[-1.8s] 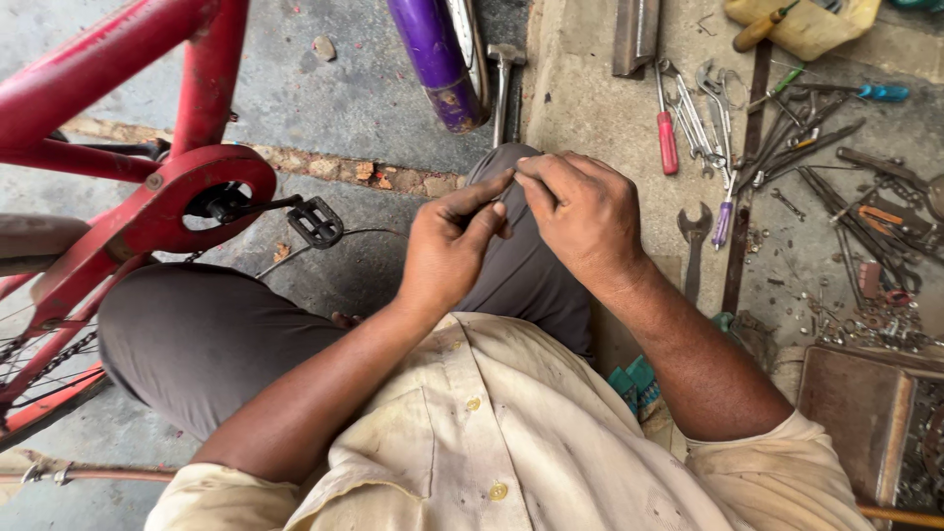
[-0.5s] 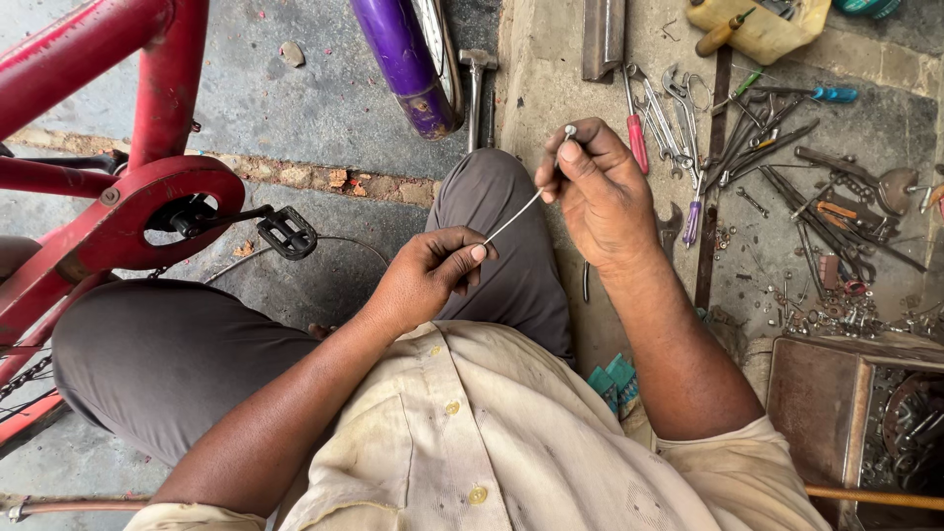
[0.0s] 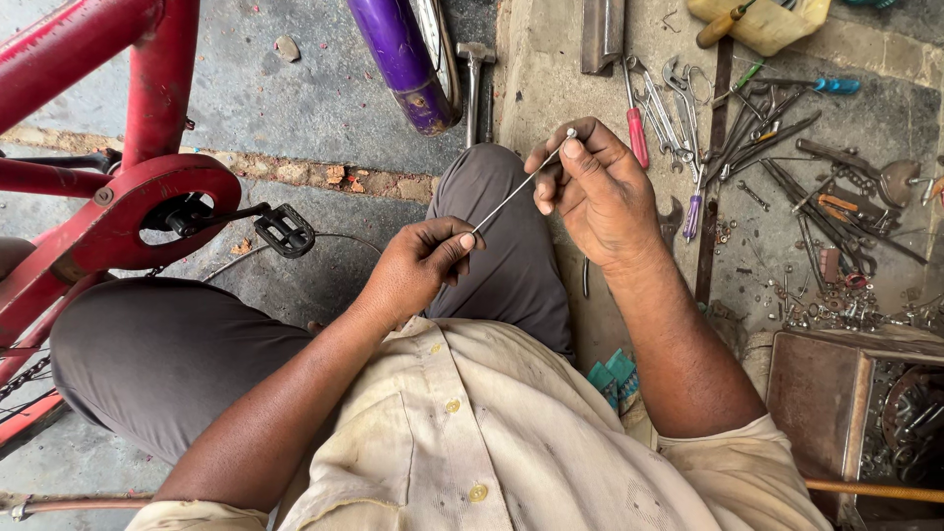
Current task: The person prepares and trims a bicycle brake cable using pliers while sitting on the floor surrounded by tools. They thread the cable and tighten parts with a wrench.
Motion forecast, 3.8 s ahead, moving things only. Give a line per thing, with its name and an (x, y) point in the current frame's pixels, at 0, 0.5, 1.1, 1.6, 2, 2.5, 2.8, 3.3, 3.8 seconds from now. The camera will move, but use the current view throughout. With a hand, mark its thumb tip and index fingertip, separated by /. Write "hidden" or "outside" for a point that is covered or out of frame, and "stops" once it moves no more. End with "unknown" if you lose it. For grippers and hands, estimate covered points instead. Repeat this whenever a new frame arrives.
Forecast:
thin steel brake cable: (521, 186) (520, 219) (518, 190) (500, 239) (600, 186) (423, 220) (467, 179) (543, 184) (453, 220)
black cable housing: (358, 239) (352, 236) (362, 240) (361, 244) (329, 242) (332, 236) (333, 233) (334, 229) (333, 305)
left hand: (473, 238)/(479, 250) (473, 238)/(478, 248) (480, 248)/(488, 258) (486, 248)/(490, 255) (437, 260)/(437, 256) (355, 234)/(361, 245) (444, 226)/(449, 237) (436, 243)/(437, 246) (322, 195)/(326, 201)
right hand: (571, 143)/(558, 147) (552, 157)/(553, 163) (547, 165)/(530, 150) (548, 163)/(533, 169) unknown

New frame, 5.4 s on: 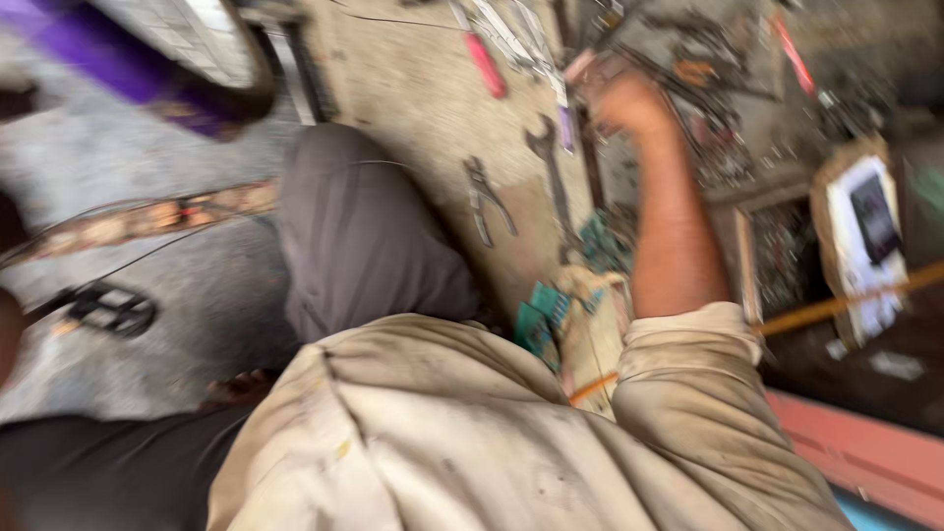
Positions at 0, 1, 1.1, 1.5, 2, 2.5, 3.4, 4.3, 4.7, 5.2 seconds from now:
thin steel brake cable: (398, 21) (320, 184) (288, 208) (140, 318) (159, 269) (125, 269) (302, 378) (169, 158) (243, 212) (286, 255)
dirty green and brown rag: (608, 243) (452, 154) (169, 256) (113, 277) outside outside outside outside (710, 135) (623, 111)
left hand: (188, 164)/(181, 158) (253, 259)/(254, 256) (252, 278)/(239, 265) (128, 367)/(126, 369) outside outside (38, 305)/outside outside outside outside/(49, 349)
right hand: (587, 69)/(583, 82) (490, 169)/(502, 124) (353, 250)/(304, 241) (262, 187)/(224, 177) outside (732, 58)/(752, 33) (222, 222)/(200, 175) outside (769, 103)/(790, 87) (691, 72)/(752, 31)

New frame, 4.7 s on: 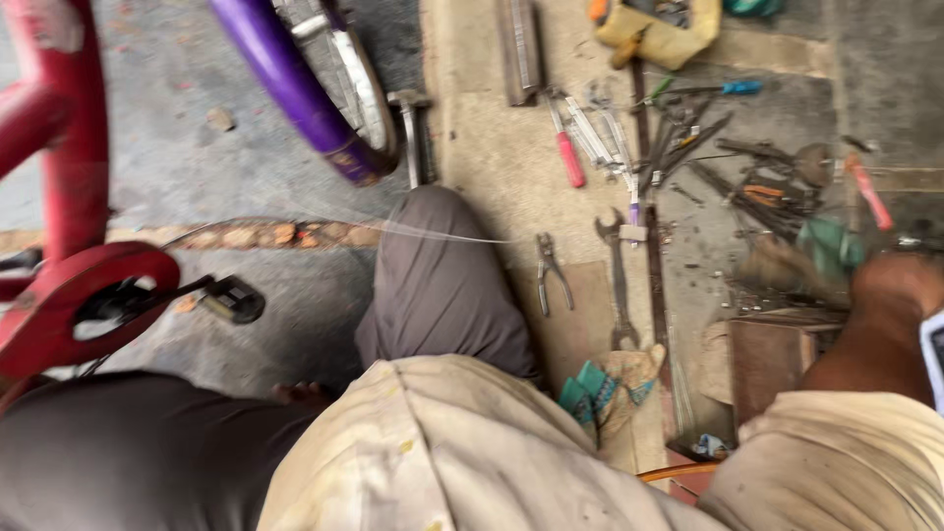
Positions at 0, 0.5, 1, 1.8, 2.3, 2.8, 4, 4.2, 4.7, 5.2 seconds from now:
thin steel brake cable: (398, 230) (434, 268) (401, 231) (492, 272) (561, 227) (264, 444) (266, 407) (242, 445) outside (436, 216)
steel pliers: (550, 271) (550, 271) (535, 270) (505, 270) (742, 103) (600, 175) (397, 328) (441, 303) (413, 362) (459, 268)
dirty green and brown rag: (808, 254) (741, 217) (630, 224) stops
left hand: (74, 255)/(90, 259) (236, 293)/(265, 289) (390, 350)/(415, 319) (441, 331)/(460, 296) (396, 353)/(401, 327) (261, 408)/(256, 370) (404, 282)/(412, 257) (426, 281)/(421, 258) (346, 273)/(351, 263) (418, 257)/(419, 251)
right hand: (859, 247)/(882, 237) (783, 205)/(847, 182) (545, 254)/(566, 231) (538, 196)/(527, 195) outside/(846, 2) (634, 123)/(632, 112) (461, 192)/(468, 176) (473, 179)/(468, 185) (464, 219)/(463, 218) (474, 288)/(479, 288)

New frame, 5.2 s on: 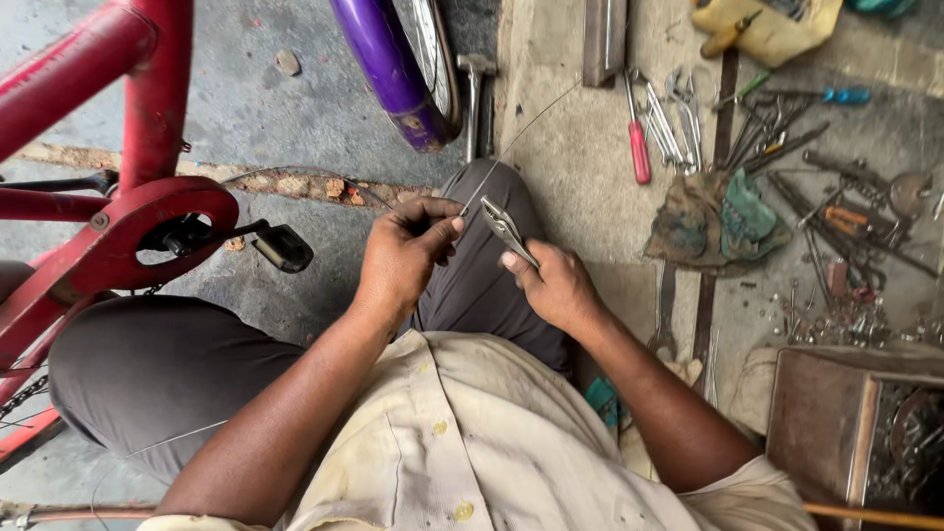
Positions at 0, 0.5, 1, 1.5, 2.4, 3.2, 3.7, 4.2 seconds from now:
thin steel brake cable: (484, 180) (493, 194) (497, 201) (499, 197) (502, 194) (494, 183) (508, 179) (506, 184)
left hand: (459, 221)/(461, 215) (474, 227)/(475, 222) (474, 233)/(476, 230) (472, 238)/(481, 225) (467, 248)/(487, 220) (469, 228)/(469, 227) (467, 235)/(478, 221) (465, 235)/(474, 220)
right hand: (510, 260)/(514, 261) (513, 262)/(520, 244) (522, 261)/(529, 238) (514, 261)/(519, 248) (516, 254)/(523, 256) (507, 255)/(516, 233) (507, 248)/(510, 239) (502, 241)/(512, 224)

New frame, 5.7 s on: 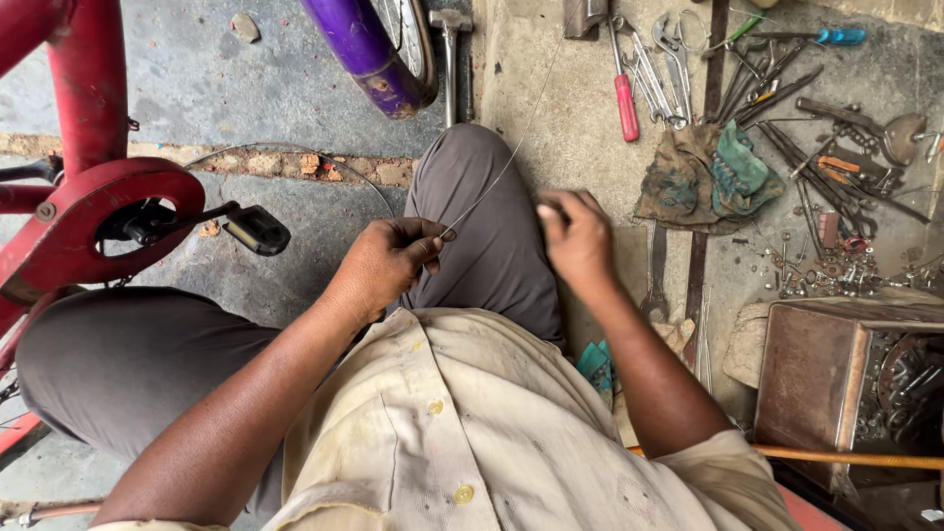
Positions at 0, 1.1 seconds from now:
thin steel brake cable: (487, 192) (422, 191)
left hand: (437, 242)/(449, 240) (228, 331)/(229, 322)
right hand: (544, 208)/(545, 191) (646, 52)/(639, 41)

